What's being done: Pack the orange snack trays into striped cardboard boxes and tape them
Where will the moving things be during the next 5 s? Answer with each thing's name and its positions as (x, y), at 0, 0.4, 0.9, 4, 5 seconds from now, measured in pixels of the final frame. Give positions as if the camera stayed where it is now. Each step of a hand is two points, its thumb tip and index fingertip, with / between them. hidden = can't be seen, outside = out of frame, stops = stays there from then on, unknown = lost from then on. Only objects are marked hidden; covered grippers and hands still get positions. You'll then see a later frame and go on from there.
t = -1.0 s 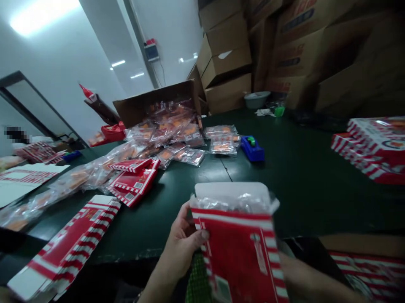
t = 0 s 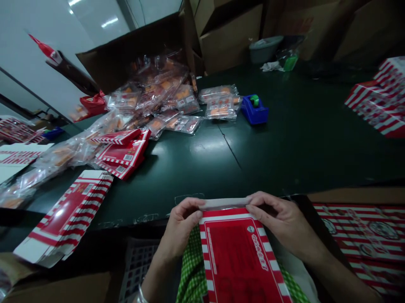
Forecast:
red striped cardboard box: (240, 255) (248, 267) (242, 251) (219, 182) (219, 173)
left hand: (204, 209)/(204, 204) (213, 212)/(210, 219) (222, 205)/(220, 208) (194, 164)/(197, 167) (221, 194)/(234, 185)
right hand: (247, 203)/(251, 211) (251, 205)/(259, 218) (238, 198)/(246, 206) (263, 103)/(262, 107) (246, 166)/(241, 183)

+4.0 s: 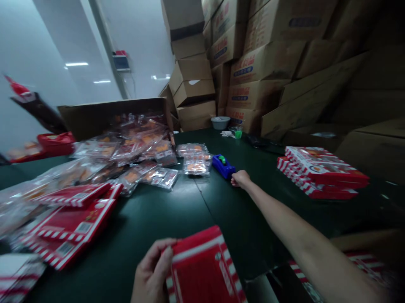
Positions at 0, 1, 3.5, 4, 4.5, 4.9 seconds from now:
red striped cardboard box: (204, 271) (198, 251) hidden hidden hidden hidden
red striped cardboard box: (75, 196) (75, 196) (75, 196) (83, 188) (103, 175) (183, 237)
left hand: (176, 247)/(178, 246) (208, 299)/(221, 287) (94, 193)/(94, 188) (63, 189)/(58, 186) (79, 174)/(88, 179) (164, 225)/(162, 224)
right hand: (230, 167)/(230, 170) (230, 254)/(227, 274) unknown

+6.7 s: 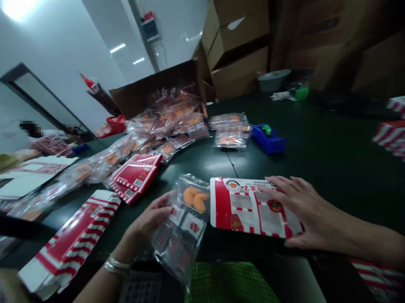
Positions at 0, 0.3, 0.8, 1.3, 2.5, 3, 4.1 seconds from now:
red striped cardboard box: (256, 207) (238, 208) (239, 204) (235, 206) (228, 222) (242, 300) outside
wrapped orange snack tray: (184, 229) (185, 240) (186, 230) (188, 224) hidden hidden hidden
left hand: (171, 210)/(177, 191) (183, 218)/(194, 211) (190, 202)/(200, 188) (197, 199)/(204, 195) (171, 210)/(168, 179) (206, 254)/(205, 247) (234, 264)/(240, 280)
right hand: (282, 232)/(258, 188) (257, 217)/(239, 185) (256, 213)/(244, 181) (252, 215)/(241, 182) (236, 193)/(224, 178) (251, 254)/(242, 243) (284, 273)/(271, 267)

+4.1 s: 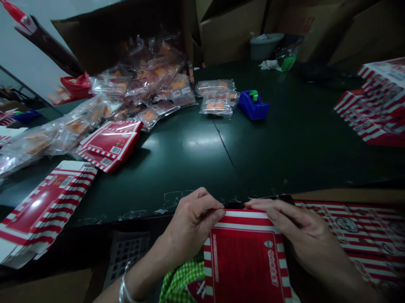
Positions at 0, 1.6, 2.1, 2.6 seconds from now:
red striped cardboard box: (246, 257) hidden hidden (207, 179)
right hand: (263, 208)/(251, 207) (263, 94)/(263, 97) (260, 104)/(258, 107) (286, 79)/(283, 92)

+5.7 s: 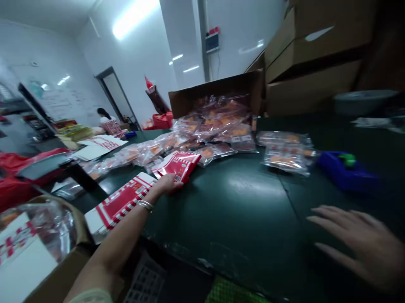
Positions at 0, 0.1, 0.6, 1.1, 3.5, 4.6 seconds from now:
red striped cardboard box: (177, 168) (177, 167) (184, 176) (199, 178) (385, 256) (309, 253)
wrapped orange snack tray: (287, 162) (287, 162) (287, 162) (287, 162) (217, 214) (223, 246)
left hand: (182, 180)/(179, 177) (183, 183)/(179, 180) (173, 197)/(174, 194) (157, 196)/(157, 189) (240, 191)/(246, 189) (236, 227)/(242, 211)
right hand: (302, 243)/(290, 225) (275, 241)/(264, 225) (194, 174)/(198, 168) (215, 177)/(207, 174) outside/(394, 243) (354, 295)/(304, 229)

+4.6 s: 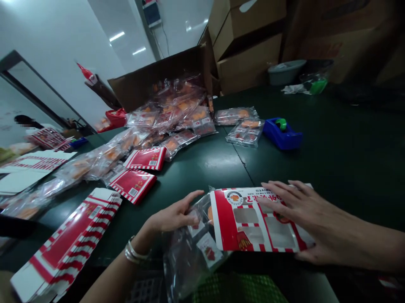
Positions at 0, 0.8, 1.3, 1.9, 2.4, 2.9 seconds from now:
red striped cardboard box: (263, 219) (250, 218) (239, 218) outside outside outside
wrapped orange snack tray: (193, 246) (197, 215) hidden hidden hidden hidden
left hand: (201, 222)/(207, 200) (183, 212)/(180, 217) (218, 214)/(221, 209) (230, 280)/(222, 239) (233, 267)/(227, 274) (257, 285)/(252, 282)
right hand: (295, 238)/(256, 200) (275, 244)/(241, 198) (249, 242)/(221, 206) (293, 281)/(286, 232) (296, 274)/(294, 272) (299, 302)/outside

